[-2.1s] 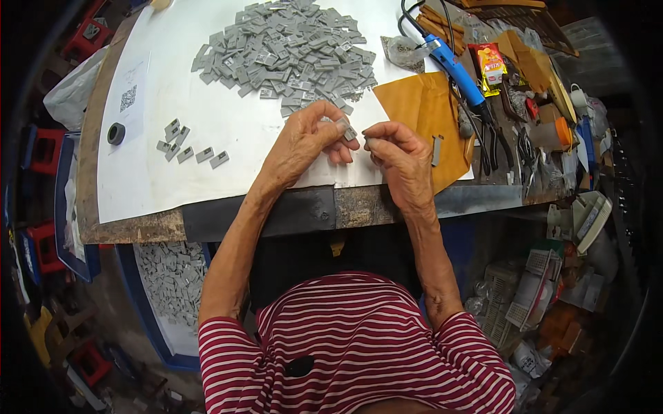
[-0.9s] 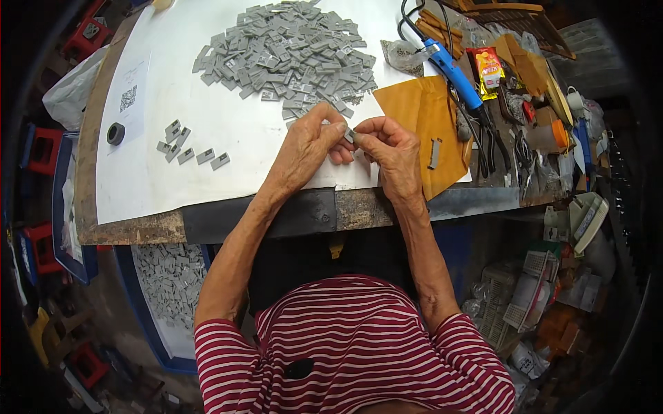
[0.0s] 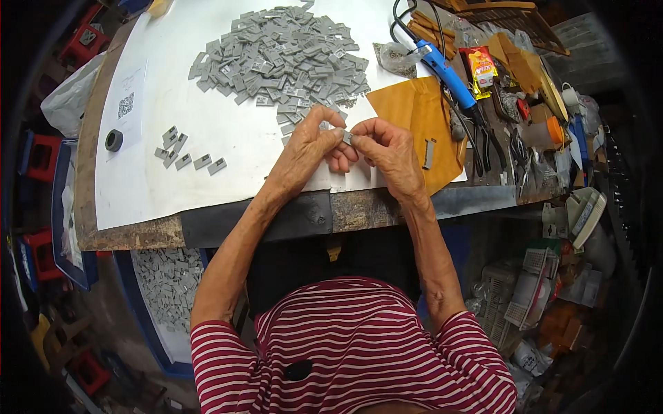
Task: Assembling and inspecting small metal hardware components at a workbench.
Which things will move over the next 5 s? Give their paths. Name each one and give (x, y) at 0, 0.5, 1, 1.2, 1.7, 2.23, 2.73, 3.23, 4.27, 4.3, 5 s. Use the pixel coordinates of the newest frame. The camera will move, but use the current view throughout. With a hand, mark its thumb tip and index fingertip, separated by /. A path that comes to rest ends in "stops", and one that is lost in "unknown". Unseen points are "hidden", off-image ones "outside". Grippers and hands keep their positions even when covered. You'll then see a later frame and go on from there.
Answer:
gray slotted rectangular plate: (348, 138) (353, 142) (351, 149) (340, 152) (271, 144) (200, 135) (198, 138) stops
gray slotted rectangular plate: hidden hidden hidden hidden (298, 149) (298, 149) (298, 149) (300, 153) (304, 161) (304, 161) hidden
left hand: (338, 130)/(341, 128) (348, 135)/(346, 132) (350, 156)/(347, 140) (341, 156)/(335, 144) (266, 151)/(261, 141) (198, 142)/(193, 137) (244, 143)/(242, 134) (292, 155)/(295, 147) (295, 168)/(296, 156) (295, 167)/(297, 156) (379, 144)/(383, 142)
right hand: (355, 139)/(353, 138) (360, 139)/(359, 139) (364, 146)/(361, 144) (355, 147)/(352, 146) (322, 135)/(310, 135) (364, 155)/(354, 148) (380, 165)/(372, 158) (391, 174)/(383, 166) (436, 142)/(439, 141) (436, 142)/(440, 141) (398, 147)/(388, 148)

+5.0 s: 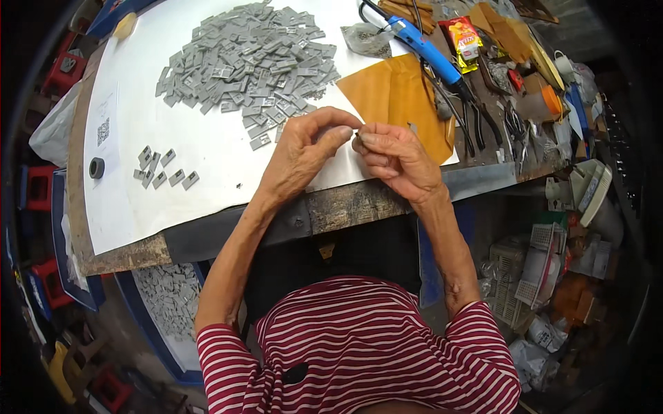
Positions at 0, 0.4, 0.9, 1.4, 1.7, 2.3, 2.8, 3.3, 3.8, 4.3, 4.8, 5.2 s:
gray slotted rectangular plate: hidden hidden hidden hidden hidden (328, 143) (333, 130) (337, 136) (348, 136) (347, 138) (349, 145) (348, 149)
tiny dark metal clip: (358, 132) (351, 135) (345, 139) (346, 141) (356, 139) (358, 137) (358, 139) (354, 144) (358, 143) (358, 142) (352, 143) hidden
left hand: (347, 135)/(354, 131) (344, 136)/(342, 137) (340, 136)/(334, 147) (339, 139)/(338, 151) (334, 138)/(345, 132) (331, 141)/(342, 118) (334, 136)/(346, 118) (331, 130)/(339, 123) (336, 137)/(344, 133) (337, 140)/(341, 134) (340, 145)/(347, 140) (338, 147)/(347, 143)
right hand: (371, 135)/(360, 138) (364, 134)/(352, 139) (358, 135)/(350, 145) (356, 141)/(353, 149) (364, 136)/(363, 146) (365, 135)/(365, 143) (365, 139)/(363, 145) (361, 143)/(359, 149) (364, 142)/(362, 148) (363, 141)/(362, 148) (361, 144)/(362, 147) (357, 146)/(354, 147)

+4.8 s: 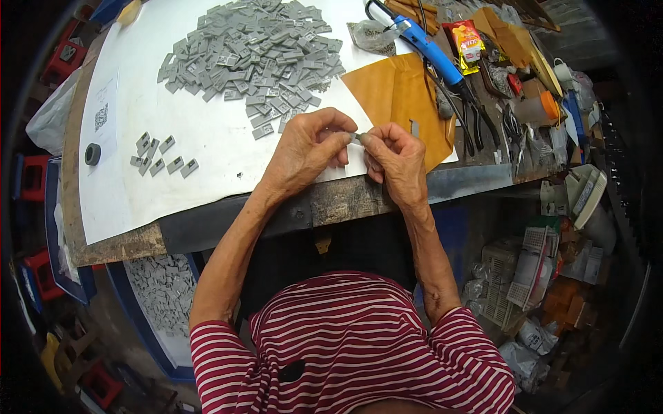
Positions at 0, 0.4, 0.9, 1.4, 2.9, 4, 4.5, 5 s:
gray slotted rectangular plate: (354, 138) (353, 141) (351, 143) (352, 144) (356, 138) (184, 140) stops
left hand: (345, 138)/(351, 134) (343, 139)/(351, 136) (346, 149)/(350, 136) (348, 149)/(350, 136) (345, 146)/(348, 134) (186, 143)/(181, 140) (257, 130)/(256, 122) (261, 145)/(265, 135)
right hand: (365, 137)/(366, 141) (361, 139)/(358, 141) (362, 137)/(359, 140) (358, 139)/(356, 141) (367, 133)/(359, 134) (376, 147)/(368, 144) (395, 158)/(389, 152) (437, 134)/(432, 132)

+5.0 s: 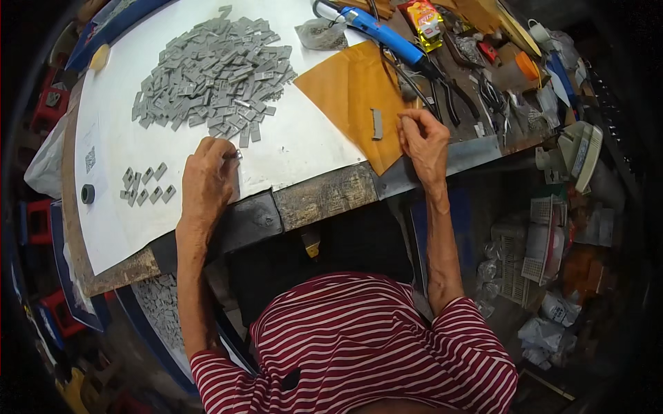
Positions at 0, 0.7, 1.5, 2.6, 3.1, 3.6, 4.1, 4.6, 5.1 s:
gray slotted rectangular plate: (236, 155) (236, 156) (239, 134) (281, 134) (285, 132) (288, 134) (290, 136) (285, 132) (291, 138)
tiny dark metal clip: hidden hidden hidden (374, 108) (318, 127) (305, 133) (302, 136) (306, 136) (310, 136)
left hand: (229, 161)/(230, 152) (236, 167)/(230, 153) (239, 140)/(233, 138) (276, 129)/(279, 119) (277, 128)/(277, 128) (280, 131)/(289, 124) (289, 141)/(296, 124) (285, 140)/(292, 122) (287, 143)/(297, 135)
right hand: (403, 118)/(399, 117) (384, 110)/(383, 107) (381, 111)/(383, 107) (380, 107)/(381, 110) (324, 124)/(321, 127) (311, 132)/(309, 133) (307, 137)/(309, 134) (312, 137)/(311, 134) (316, 138)/(317, 134)

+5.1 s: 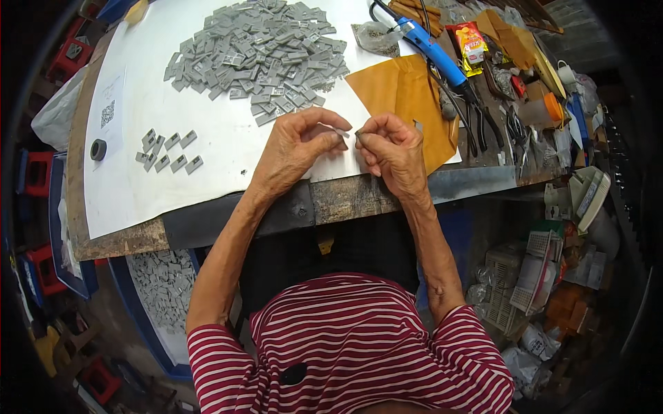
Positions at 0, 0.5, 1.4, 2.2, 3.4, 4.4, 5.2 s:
gray slotted rectangular plate: (341, 132) (344, 137) (341, 140) (345, 141) (349, 139) (202, 115) (171, 119)
left hand: (334, 137)/(346, 131) (336, 136)/(345, 127) (336, 129)/(338, 131) (338, 130)/(340, 132) (345, 147)/(346, 133) (210, 119)/(207, 112) (171, 125)/(169, 116)
right hand: (363, 138)/(364, 134) (361, 143)/(361, 141) (354, 143)/(355, 140) (354, 142)/(350, 138) (361, 137)/(361, 136) (351, 136)/(342, 132) (368, 142)/(358, 135)

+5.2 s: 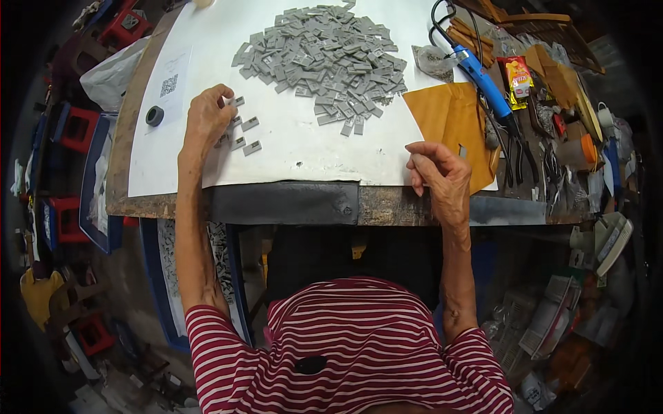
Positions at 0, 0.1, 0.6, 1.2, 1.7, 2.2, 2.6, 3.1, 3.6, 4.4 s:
gray slotted rectangular plate: hidden hidden hidden (373, 116) (392, 131) (392, 133) (391, 133) (391, 133) (389, 135) (395, 142)
tiny dark metal clip: hidden hidden hidden hidden hidden hidden hidden (461, 147) (462, 146) (412, 146)
left hand: (233, 109)/(231, 100) (251, 102)/(251, 90) (323, 103)/(326, 96) (371, 119)/(370, 109) (389, 137)/(389, 126) (390, 139)/(390, 127) (390, 139)/(390, 127) (392, 139)/(391, 129) (388, 137)/(392, 131) (384, 143)/(397, 136)
right hand: (417, 157)/(409, 150) (424, 162)/(416, 154) (443, 180)/(438, 170) (472, 150)/(472, 146) (466, 148)/(466, 145) (465, 148)/(467, 146) (466, 147)/(469, 145) (468, 150)/(470, 146) (465, 148)/(464, 150) (419, 145)/(416, 144)

